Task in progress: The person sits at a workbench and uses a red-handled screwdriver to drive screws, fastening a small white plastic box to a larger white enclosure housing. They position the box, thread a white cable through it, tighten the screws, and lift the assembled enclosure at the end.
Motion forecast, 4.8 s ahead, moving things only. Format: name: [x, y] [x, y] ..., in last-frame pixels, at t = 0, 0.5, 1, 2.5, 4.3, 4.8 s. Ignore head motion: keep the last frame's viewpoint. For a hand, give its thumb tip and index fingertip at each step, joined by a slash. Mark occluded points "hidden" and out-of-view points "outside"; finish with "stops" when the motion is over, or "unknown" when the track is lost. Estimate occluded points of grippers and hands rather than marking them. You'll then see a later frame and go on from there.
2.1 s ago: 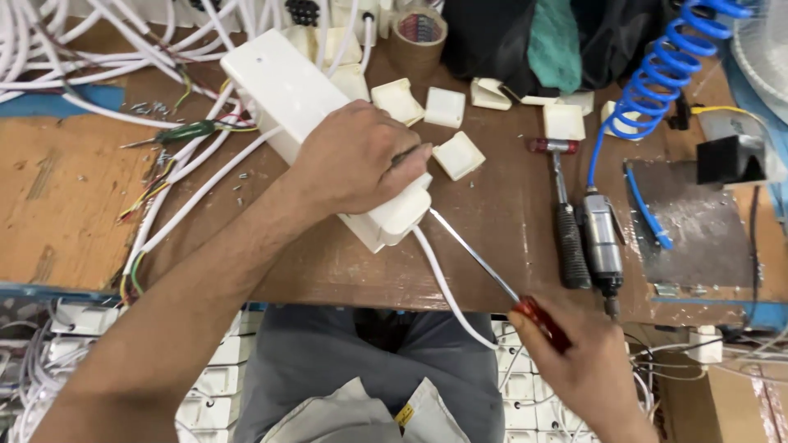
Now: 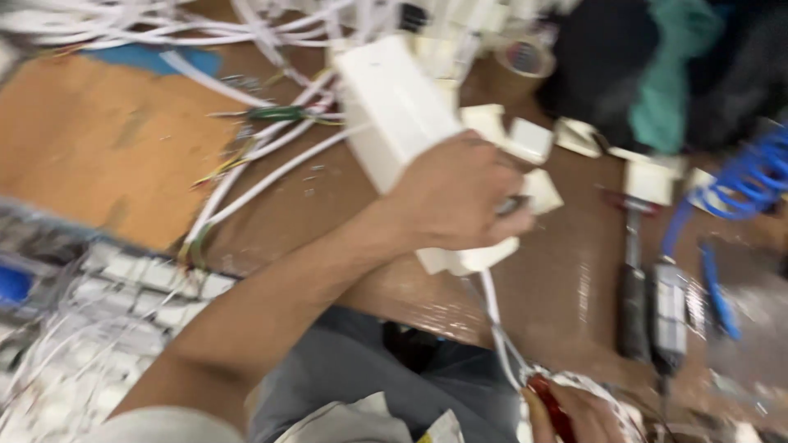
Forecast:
white enclosure with cable: [419, 150] [432, 151] [446, 152] [441, 170] [543, 382] [584, 418]
red-handled screwdriver: [527, 373] [431, 332] [462, 369] [570, 271] stops
right hand: [530, 397]/[545, 387] [574, 423]/[586, 408] [542, 412]/[568, 399] [434, 283]/[528, 220] outside outside

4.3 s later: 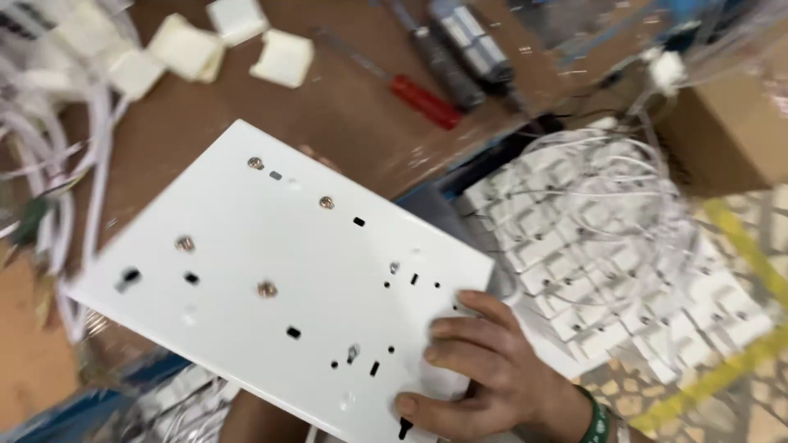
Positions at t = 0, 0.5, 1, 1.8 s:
white enclosure with cable: [286, 283] [279, 300] [389, 216] [443, 333]
right hand: [402, 392]/[410, 395] [403, 363]/[415, 275] [384, 378]/[447, 286] [416, 432]/[395, 430]

